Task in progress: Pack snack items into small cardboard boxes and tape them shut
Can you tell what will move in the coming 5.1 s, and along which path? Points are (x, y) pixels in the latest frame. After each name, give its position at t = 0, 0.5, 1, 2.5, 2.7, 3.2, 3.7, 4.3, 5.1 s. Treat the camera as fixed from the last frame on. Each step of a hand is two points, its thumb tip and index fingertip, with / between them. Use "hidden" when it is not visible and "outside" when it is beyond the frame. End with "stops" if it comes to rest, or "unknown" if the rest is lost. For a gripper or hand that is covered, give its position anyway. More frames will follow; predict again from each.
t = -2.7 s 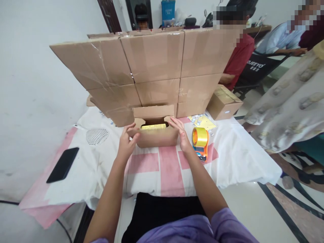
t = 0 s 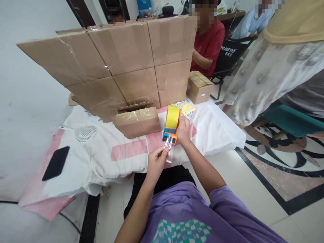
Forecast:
orange and blue tape dispenser with yellow roll: (172, 125) (170, 133) (181, 124) stops
strip of clear tape: (168, 151) (165, 159) (146, 149) (144, 119) (131, 112) (137, 114) (137, 113) hidden hidden
left hand: (169, 149)/(171, 153) (167, 153)/(169, 159) (143, 143)/(146, 142) (129, 115)/(132, 109) (132, 118)/(134, 115) (131, 119)/(133, 111) (138, 122)/(142, 115) (160, 132)/(163, 130) (133, 121)/(132, 115)
right hand: (182, 113)/(177, 123) (180, 116)/(176, 128) (182, 114)/(178, 118) (147, 118)/(147, 121) (134, 112)/(136, 113) (138, 110)/(139, 111) (160, 97)/(164, 92) (180, 111)/(178, 110) (178, 98)/(181, 96)

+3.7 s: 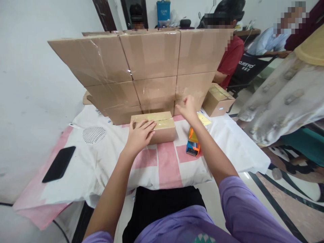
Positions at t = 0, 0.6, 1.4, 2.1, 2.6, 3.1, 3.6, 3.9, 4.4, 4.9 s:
small cardboard box: (153, 128) (152, 127) (151, 126) (148, 130) (147, 131) (147, 131) (147, 130) (147, 135) (251, 114) (234, 119)
small white label sticker: hidden hidden (200, 112) (171, 134) (170, 134) hidden hidden hidden hidden hidden
left hand: (154, 131)/(158, 124) (175, 146)/(178, 144) (147, 130)/(147, 123) (140, 136)/(140, 129) (143, 138)/(143, 131) (145, 141)/(145, 133) (147, 136)/(148, 129) (140, 142)/(141, 136) (129, 162)/(124, 149) (131, 161)/(129, 149)
right hand: (178, 106)/(183, 102) (194, 123)/(192, 121) (199, 111)/(201, 109) (172, 132)/(172, 133) (169, 134)/(171, 134) (170, 141)/(166, 134) (166, 149)/(167, 134) (157, 157)/(170, 129) (247, 147)/(303, 133) (230, 135)/(265, 127)

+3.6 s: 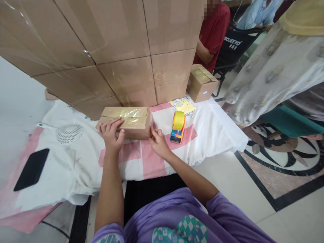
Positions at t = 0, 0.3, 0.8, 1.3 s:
small cardboard box: (125, 123) (123, 128) (226, 95) (216, 103)
left hand: (124, 129)/(124, 121) (116, 137)/(118, 130) (108, 159)/(99, 146) (111, 157)/(107, 145)
right hand: (149, 140)/(149, 125) (138, 150)/(149, 119) (221, 131)/(274, 111) (212, 120)/(245, 108)

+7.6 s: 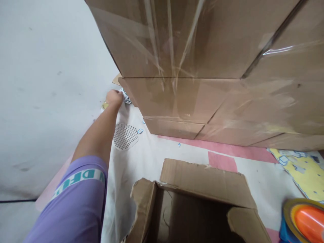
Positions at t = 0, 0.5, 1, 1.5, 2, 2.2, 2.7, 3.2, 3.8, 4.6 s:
small cardboard box with shiny taped flaps: (195, 209) (195, 209) (181, 226) (176, 241) outside outside outside outside outside outside
green and white snack pouch: hidden (101, 93) outside (182, 223) (184, 234) (190, 230) outside outside hidden hidden

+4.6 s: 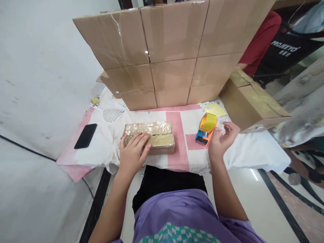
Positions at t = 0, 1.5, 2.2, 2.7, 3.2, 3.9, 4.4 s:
orange and blue tape dispenser with yellow roll: (206, 128) (201, 134) (200, 148) (197, 163) (200, 150) (203, 169) (232, 222)
strip of clear tape: hidden (193, 161) hidden hidden (188, 191) (167, 176) (156, 168)
left hand: (149, 145)/(152, 135) (192, 168)/(192, 177) (191, 175)/(188, 184) (185, 180)/(185, 186) (185, 181)/(185, 175) (185, 182)/(184, 189) (160, 168)/(161, 167)
right hand: (216, 128)/(222, 124) (216, 126)/(205, 130) unknown

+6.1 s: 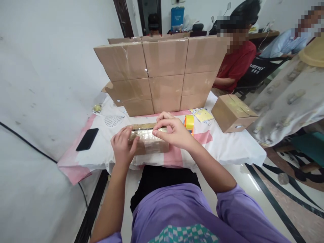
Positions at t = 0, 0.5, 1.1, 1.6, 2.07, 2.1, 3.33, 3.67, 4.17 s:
small cardboard box with shiny taped flaps: (148, 139) (147, 139) (146, 138) (146, 138) (145, 137) (145, 137) (145, 149) (174, 146) (262, 153)
strip of clear tape: (152, 137) (144, 130) (147, 130) (147, 131) hidden hidden hidden hidden hidden
left hand: (137, 139)/(133, 130) (141, 141)/(135, 127) (148, 145)/(151, 140) (147, 144)/(152, 140) (152, 143)/(152, 139) (152, 144)/(152, 139) (139, 162)/(140, 155) (148, 158)/(142, 148) (154, 158)/(149, 149)
right hand: (150, 132)/(153, 135) (144, 124)/(145, 126) (150, 126)/(150, 127) (150, 127)/(154, 124) (155, 123)/(155, 123) (157, 123)/(157, 123) (163, 174)/(170, 138) (193, 175)/(211, 144) (261, 172)/(323, 174)

